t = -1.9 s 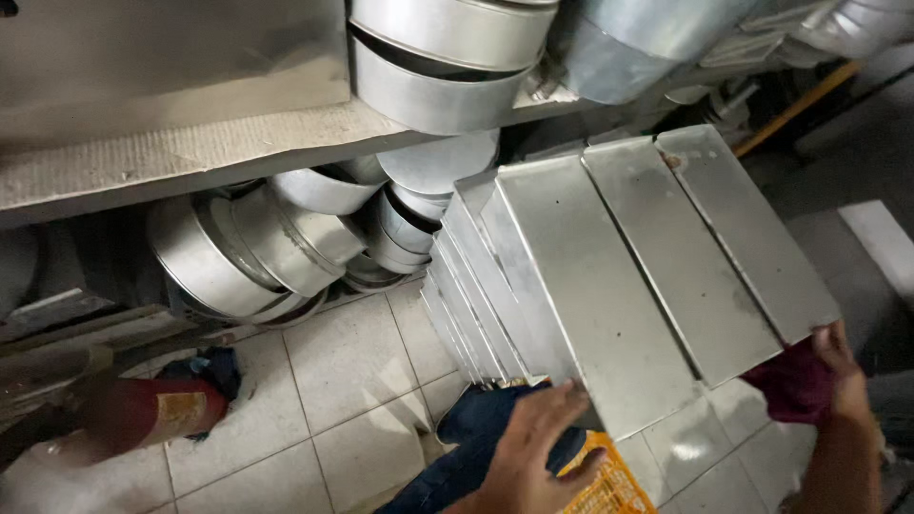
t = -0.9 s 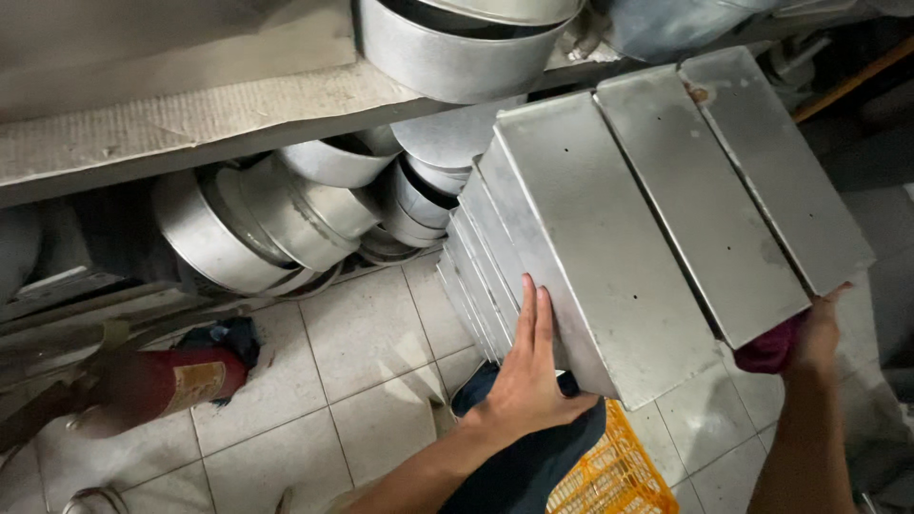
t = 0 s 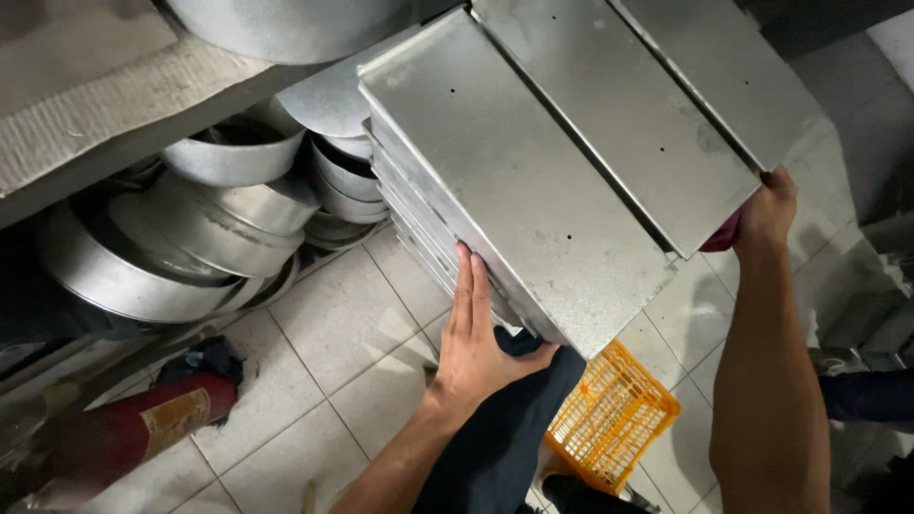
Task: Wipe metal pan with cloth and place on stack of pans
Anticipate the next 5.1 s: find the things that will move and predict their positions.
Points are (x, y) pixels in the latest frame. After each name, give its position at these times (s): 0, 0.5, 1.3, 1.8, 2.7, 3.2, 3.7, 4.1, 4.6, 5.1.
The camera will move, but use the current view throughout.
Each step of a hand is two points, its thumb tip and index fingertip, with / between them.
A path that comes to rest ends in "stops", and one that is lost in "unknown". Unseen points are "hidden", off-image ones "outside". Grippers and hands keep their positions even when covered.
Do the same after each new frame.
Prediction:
maroon cloth: (721, 234) (714, 228) (689, 241) (681, 307) (811, 354) (535, 172) (682, 260) (436, 143) (456, 334) (801, 495)
left hand: (558, 352)/(474, 268) (563, 349)/(476, 270) (554, 342)/(481, 277) (555, 406)/(525, 360) (578, 377)/(597, 361) (578, 366)/(582, 365) (588, 369)/(598, 367) (589, 406)/(601, 395) (568, 407)/(595, 374) (714, 245)/(736, 227)
right hand: (746, 190)/(748, 192) (745, 176)/(736, 176) (720, 184)/(739, 155) (755, 292)/(706, 277) (797, 441)/(759, 330) (477, 287)/(458, 242) (709, 251)/(715, 226) (445, 256)/(402, 204) (436, 363)/(446, 323) outside

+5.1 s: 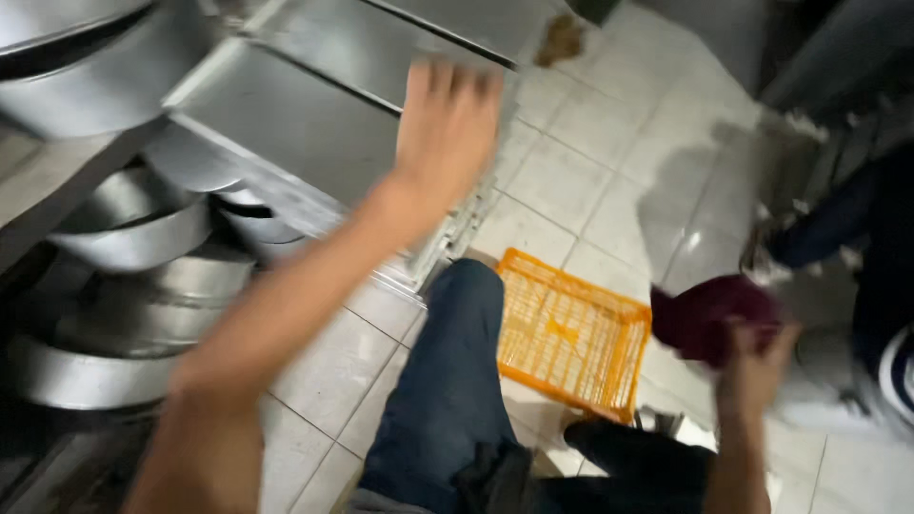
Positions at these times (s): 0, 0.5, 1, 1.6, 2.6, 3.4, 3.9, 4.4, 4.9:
maroon cloth: (714, 317) (602, 363) (735, 331) (624, 412) (581, 339) (618, 387) (720, 480) (730, 409) (598, 417)
metal triple loaf pan with dark stain: (685, 433) (685, 433) (685, 433) (685, 433) (698, 310) (796, 321) (796, 340) (702, 251) (620, 241)
left hand: (477, 126)/(482, 106) (490, 104)/(522, 66) (613, 235)/(618, 202) (688, 394)/(687, 374) (653, 390)/(647, 371) (677, 339)/(691, 332) (533, 304)/(528, 293) (557, 286)/(540, 289) (502, 306)/(484, 303)
right hand: (736, 328)/(798, 333) (597, 387)/(609, 361) (754, 353)/(765, 358) (613, 404)/(611, 392) (602, 364)/(588, 356) (660, 418)/(653, 413) (754, 480)/(759, 479) (722, 399)/(732, 395) (606, 403)/(608, 395)

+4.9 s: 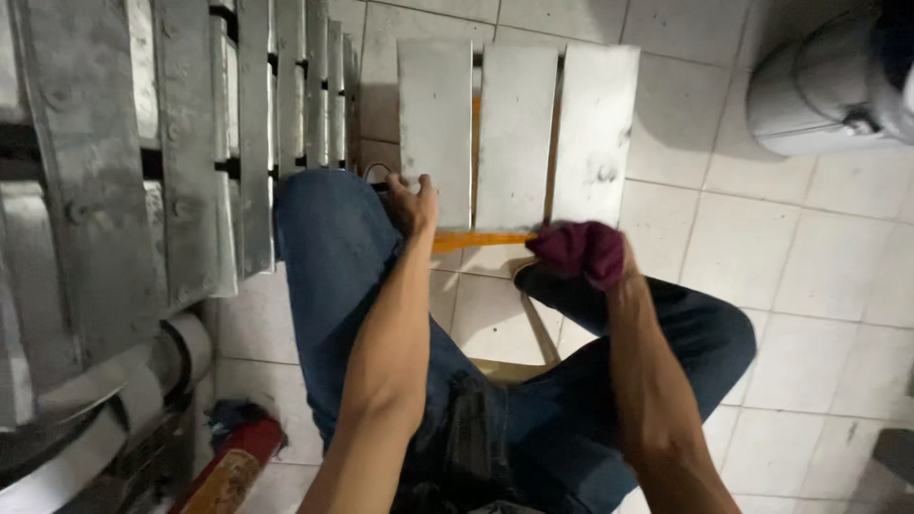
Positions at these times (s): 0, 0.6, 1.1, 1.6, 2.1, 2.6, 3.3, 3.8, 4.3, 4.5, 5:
maroon cloth: (578, 251) (576, 282) (578, 178) (538, 166) (555, 92) (535, 182) (540, 129) (568, 109) (516, 203) (604, 152) (606, 149)
metal triple loaf pan with dark stain: (516, 138) (555, 182) (546, 132) outside (512, 15) (511, 47) (508, 28) (510, 35) (525, 31) (528, 37) outside
left hand: (433, 173)/(412, 177) (464, 232)/(458, 208) (492, 235)/(490, 246) (461, 186)/(488, 129) (456, 212)/(487, 134) (457, 214)/(487, 135) (457, 215)/(487, 134) (455, 215)/(486, 135) (456, 215)/(486, 135) (463, 217)/(489, 133) (454, 216)/(483, 138)
right hand: (584, 235)/(585, 222) (579, 226)/(577, 227) (565, 183)/(580, 168) (506, 219)/(507, 185) (520, 133)/(517, 96) (515, 245)/(504, 222) (508, 185)/(503, 153) (526, 152)/(542, 112) (516, 254)/(510, 230) (585, 183)/(595, 167) (563, 169)/(594, 137)

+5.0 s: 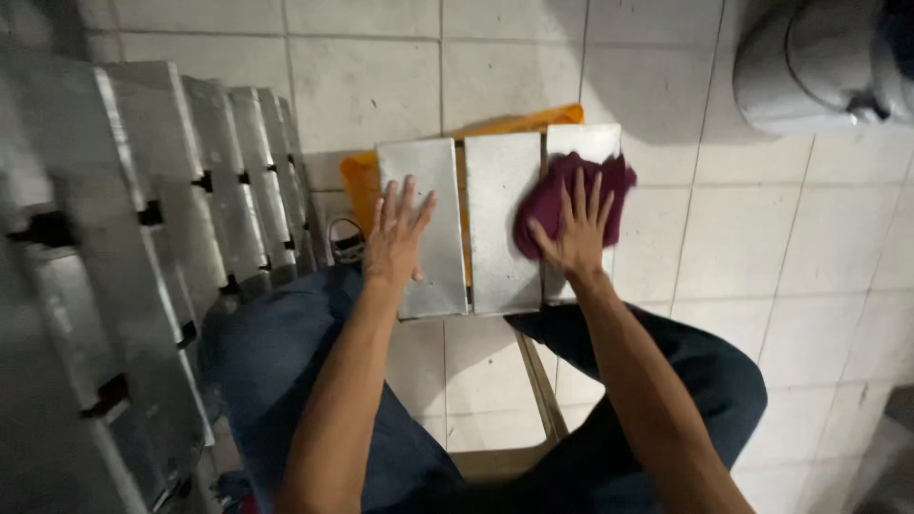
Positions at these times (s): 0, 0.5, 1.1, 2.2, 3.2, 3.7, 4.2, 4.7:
maroon cloth: (574, 200) (584, 178) (580, 290) (583, 172) (490, 245) (445, 170) (409, 213) (410, 257)
left hand: (417, 291)/(435, 205) (420, 289)/(437, 203) (422, 291)/(441, 203) (422, 260)/(447, 204) (449, 343)/(446, 328) (447, 334)/(438, 327) (434, 363)/(426, 331) (458, 355)/(454, 329)
right hand: (529, 227)/(560, 186) (552, 216)/(553, 176) (567, 336)/(553, 292) (551, 189)/(578, 148) (456, 303)/(440, 266) (391, 203)/(385, 164) (381, 266)/(365, 231) (399, 333)/(386, 321)

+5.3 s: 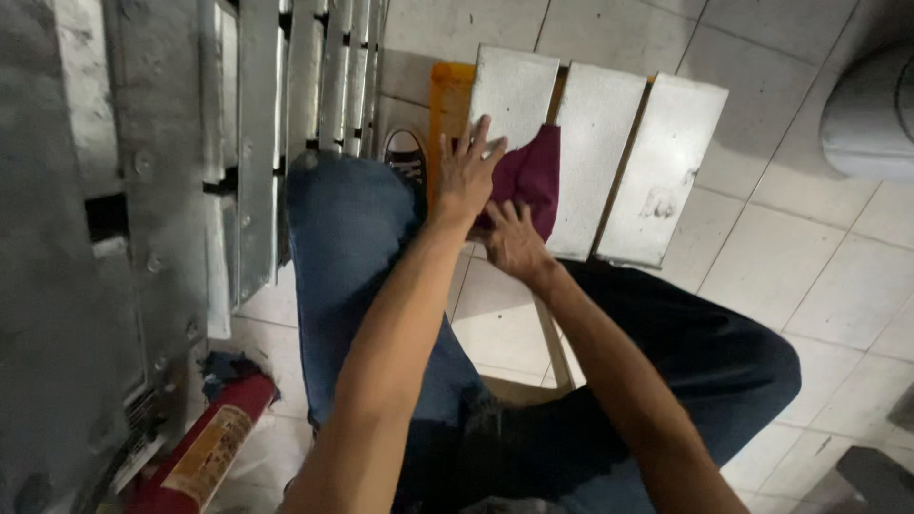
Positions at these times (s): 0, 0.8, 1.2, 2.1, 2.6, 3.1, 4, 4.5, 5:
maroon cloth: (524, 183) (532, 186) (551, 185) (517, 194) (576, 199) (570, 203) (521, 222) (582, 173) (563, 154)
left hand: (491, 160)/(518, 136) (495, 165)/(522, 138) (479, 205)/(520, 138) (491, 163)/(523, 138) (476, 209)/(516, 138) (475, 210)/(517, 138) (482, 185)/(516, 139) (474, 208)/(516, 136) (476, 210)/(515, 142)
right hand: (476, 242)/(479, 233) (474, 233)/(473, 239) (515, 245)/(510, 240) (462, 258)/(461, 255) (535, 237)/(534, 223) (528, 244)/(525, 246) (465, 258)/(466, 248) (590, 189)/(622, 159) (626, 185)/(609, 165)

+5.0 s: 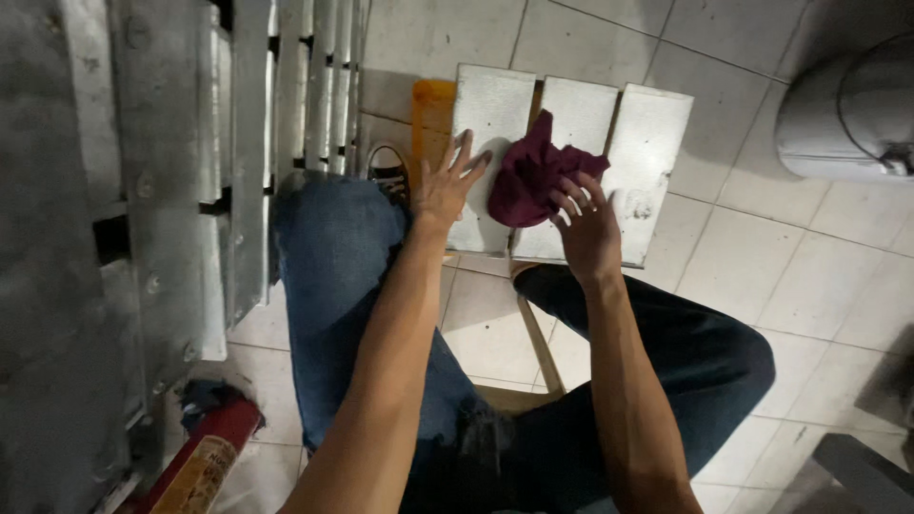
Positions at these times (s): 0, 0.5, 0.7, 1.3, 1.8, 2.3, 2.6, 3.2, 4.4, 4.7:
maroon cloth: (540, 174) (528, 184) (628, 173) (534, 203) (642, 126) (557, 151) (542, 150) (536, 146) (487, 144) (472, 142)
left hand: (458, 229)/(493, 164) (457, 222)/(492, 159) (458, 229)/(492, 161) (457, 219)/(495, 161) (462, 210)/(491, 156) (456, 224)/(496, 159) (465, 199)/(495, 159) (464, 190)/(491, 162) (439, 248)/(421, 227) (469, 270)/(464, 255)
right hand: (600, 201)/(583, 183) (513, 222)/(533, 208) (622, 201)/(649, 185) (540, 261)/(550, 227) (674, 201)/(677, 228) (499, 267)/(497, 254) (442, 280)/(454, 263) (443, 279)/(459, 262) (456, 248)/(454, 187) (438, 193)/(435, 139)

